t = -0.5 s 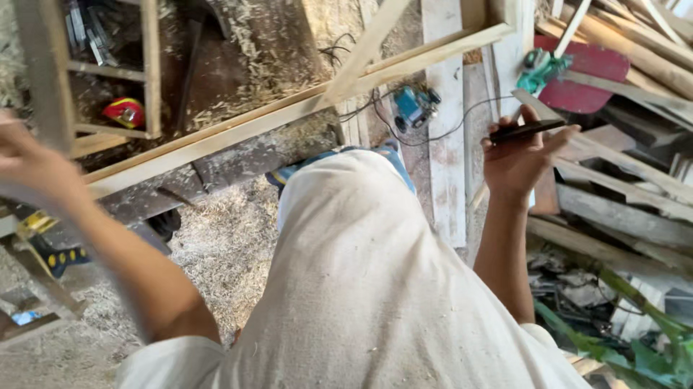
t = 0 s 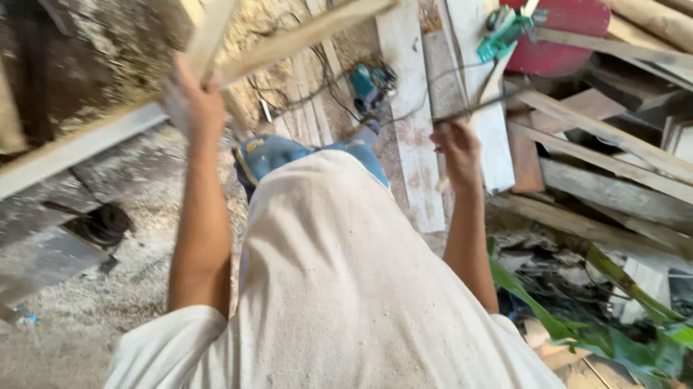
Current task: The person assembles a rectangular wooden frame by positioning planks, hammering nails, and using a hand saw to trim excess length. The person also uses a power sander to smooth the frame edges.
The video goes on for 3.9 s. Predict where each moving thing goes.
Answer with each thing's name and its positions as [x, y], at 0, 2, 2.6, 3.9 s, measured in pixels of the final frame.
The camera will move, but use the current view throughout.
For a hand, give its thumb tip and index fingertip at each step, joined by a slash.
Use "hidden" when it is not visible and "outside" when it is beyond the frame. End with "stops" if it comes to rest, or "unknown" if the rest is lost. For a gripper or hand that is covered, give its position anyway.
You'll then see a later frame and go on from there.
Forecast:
dark metal try square: [476, 108] [337, 25] [317, 55] [306, 41]
right hand: [441, 128]/[434, 125] outside/[348, 0] outside/[343, 15] outside

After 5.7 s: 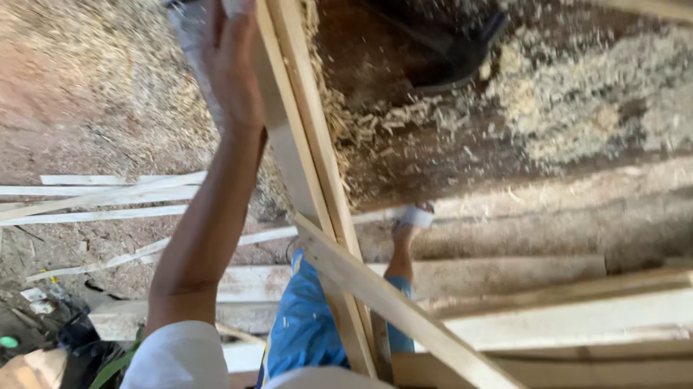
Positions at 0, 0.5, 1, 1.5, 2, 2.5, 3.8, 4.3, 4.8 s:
dark metal try square: [380, 346] [380, 346] [376, 330] [379, 326] [364, 324] [358, 335] [347, 354] stops

